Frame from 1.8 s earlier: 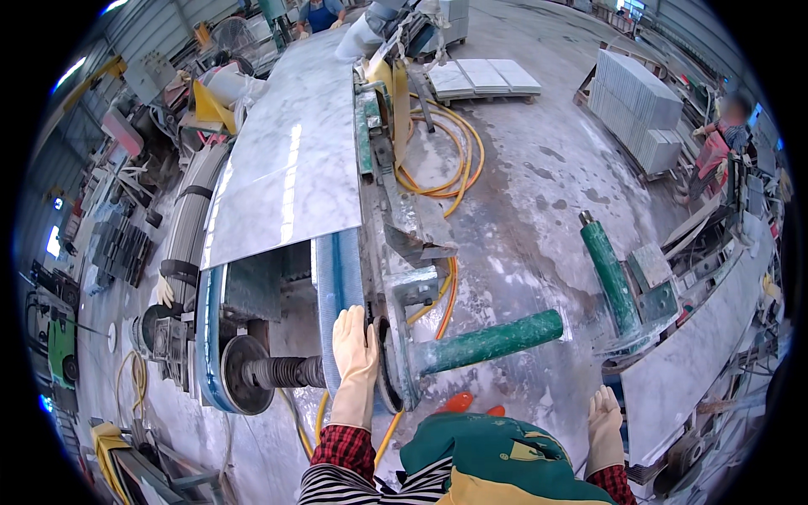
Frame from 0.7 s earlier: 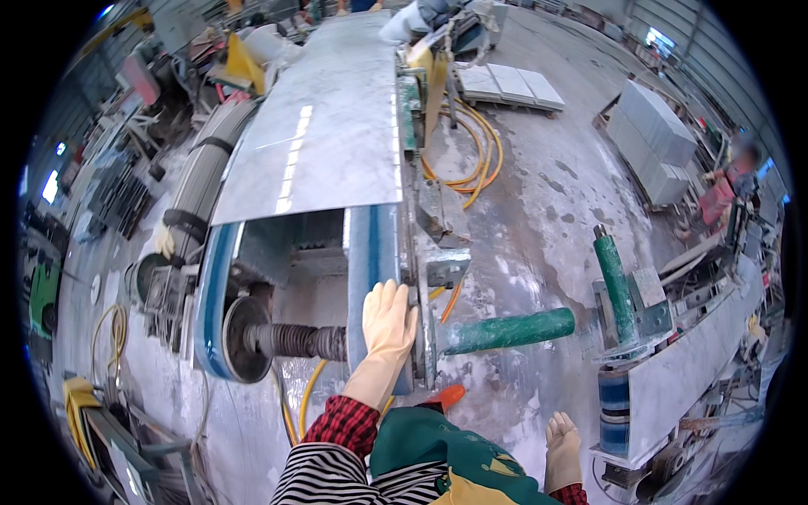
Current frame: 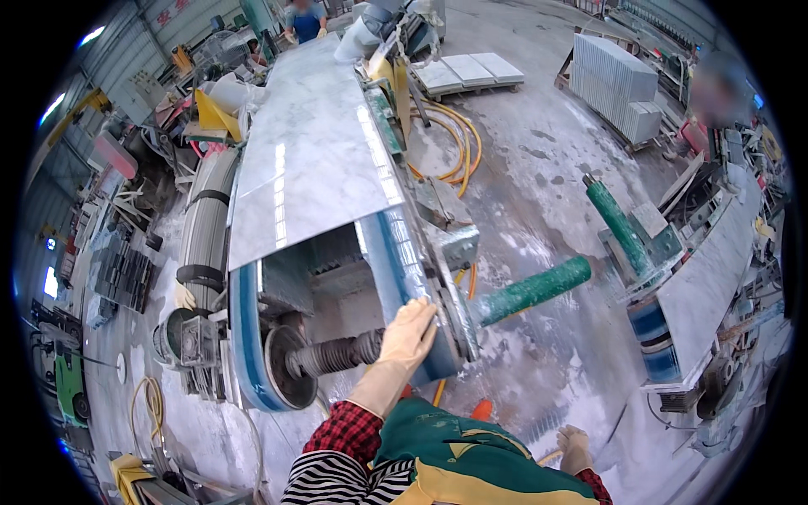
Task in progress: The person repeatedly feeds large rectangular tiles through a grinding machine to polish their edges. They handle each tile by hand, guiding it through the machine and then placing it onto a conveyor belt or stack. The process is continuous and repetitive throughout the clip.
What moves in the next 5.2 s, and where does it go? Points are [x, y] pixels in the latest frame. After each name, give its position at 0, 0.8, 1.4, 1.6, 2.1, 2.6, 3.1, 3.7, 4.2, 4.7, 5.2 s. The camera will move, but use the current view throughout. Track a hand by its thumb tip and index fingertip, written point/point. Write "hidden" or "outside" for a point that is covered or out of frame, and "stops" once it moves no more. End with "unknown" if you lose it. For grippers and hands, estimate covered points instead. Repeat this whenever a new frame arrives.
white marble rectangular tile: [313, 206] [313, 206] [313, 212] [317, 214] [322, 232] [334, 267] [335, 262] [323, 250] [335, 266] [362, 222] [370, 226]
left hand: [433, 326]/[434, 308] [305, 271]/[313, 270] [302, 243]/[317, 239] [303, 243]/[315, 239] [299, 270]/[311, 267] [299, 320]/[313, 317] [292, 311]/[305, 308] [261, 292]/[271, 287] [294, 321]/[306, 320] [279, 291]/[274, 289] [307, 179]/[314, 155]
right hand: [573, 428]/[567, 425] [506, 348]/[510, 337] [493, 369]/[493, 358] [496, 381]/[497, 371] [491, 385]/[491, 374] [461, 340]/[458, 330] [425, 334]/[424, 334] [423, 344]/[425, 343] [428, 340]/[426, 337] [412, 304]/[416, 288] [407, 307]/[414, 294]

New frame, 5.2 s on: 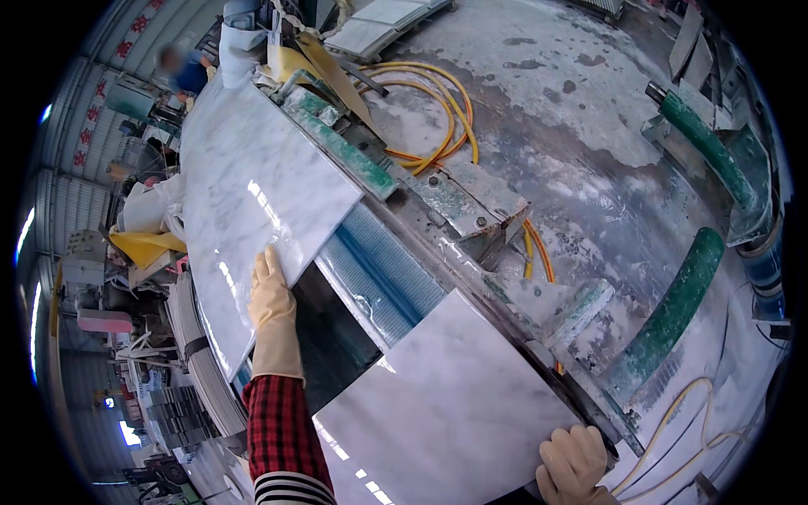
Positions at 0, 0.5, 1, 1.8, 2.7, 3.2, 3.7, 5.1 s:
white marble rectangular tile: [442, 410] [431, 421] [443, 419] [433, 420] [449, 423] [458, 427] [430, 442] [465, 412]
white marble rectangular tile: [265, 227] [253, 212] [254, 193] [246, 191] [268, 222] [272, 229] [261, 253] [261, 253]
left hand: [283, 286]/[269, 247] [246, 292]/[251, 245] [244, 294]/[243, 242] [244, 300]/[242, 252] [278, 306]/[271, 262] [296, 305]/[280, 265] [341, 465]/[323, 442] [339, 414]/[335, 409]
right hand: [546, 466]/[550, 443] [544, 470]/[545, 451] [545, 472]/[544, 456] [555, 472]/[552, 457] [556, 474]/[555, 460] [561, 475]/[561, 458] [564, 475]/[563, 467] [467, 488]/[463, 473]

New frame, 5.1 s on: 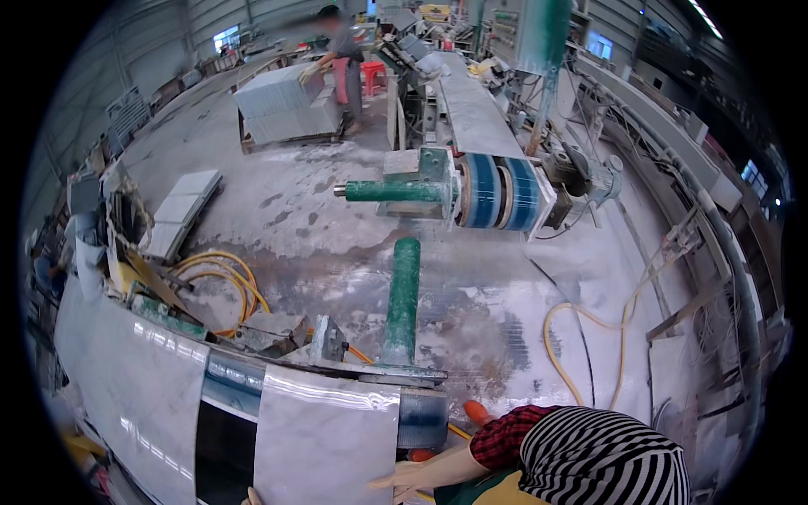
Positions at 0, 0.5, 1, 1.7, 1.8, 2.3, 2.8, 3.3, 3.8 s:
white marble rectangular tile: [326, 442] [317, 389] [439, 376] outside outside [529, 442] [518, 222] [521, 229] [510, 217]
left hand: [253, 486]/[258, 498] [210, 487]/[207, 498] [380, 382]/[370, 408] outside outside outside [474, 252]/[477, 279] [480, 226]/[466, 243] [467, 214]/[459, 230]
right hand: [371, 485]/[372, 487] [392, 449]/[378, 449] [482, 325]/[470, 331] [551, 452]/[550, 445] [565, 462]/[567, 452] [568, 408]/[564, 413] [566, 223]/[551, 231] [555, 229]/[548, 238] [548, 213]/[540, 231]

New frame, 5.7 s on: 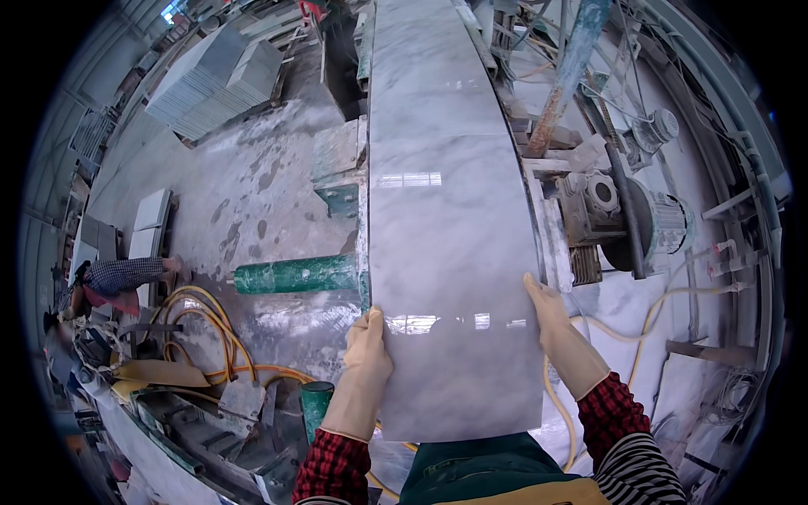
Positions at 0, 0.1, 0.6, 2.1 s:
white marble rectangular tile: [454, 284] [455, 282] [449, 324] [270, 248]
left hand: [376, 308]/[381, 312] [381, 306]/[386, 311] [381, 394]/[400, 389] outside
right hand: [527, 274]/[521, 284] [530, 272]/[522, 282] [527, 255]/[515, 261] [403, 368]/[368, 363]

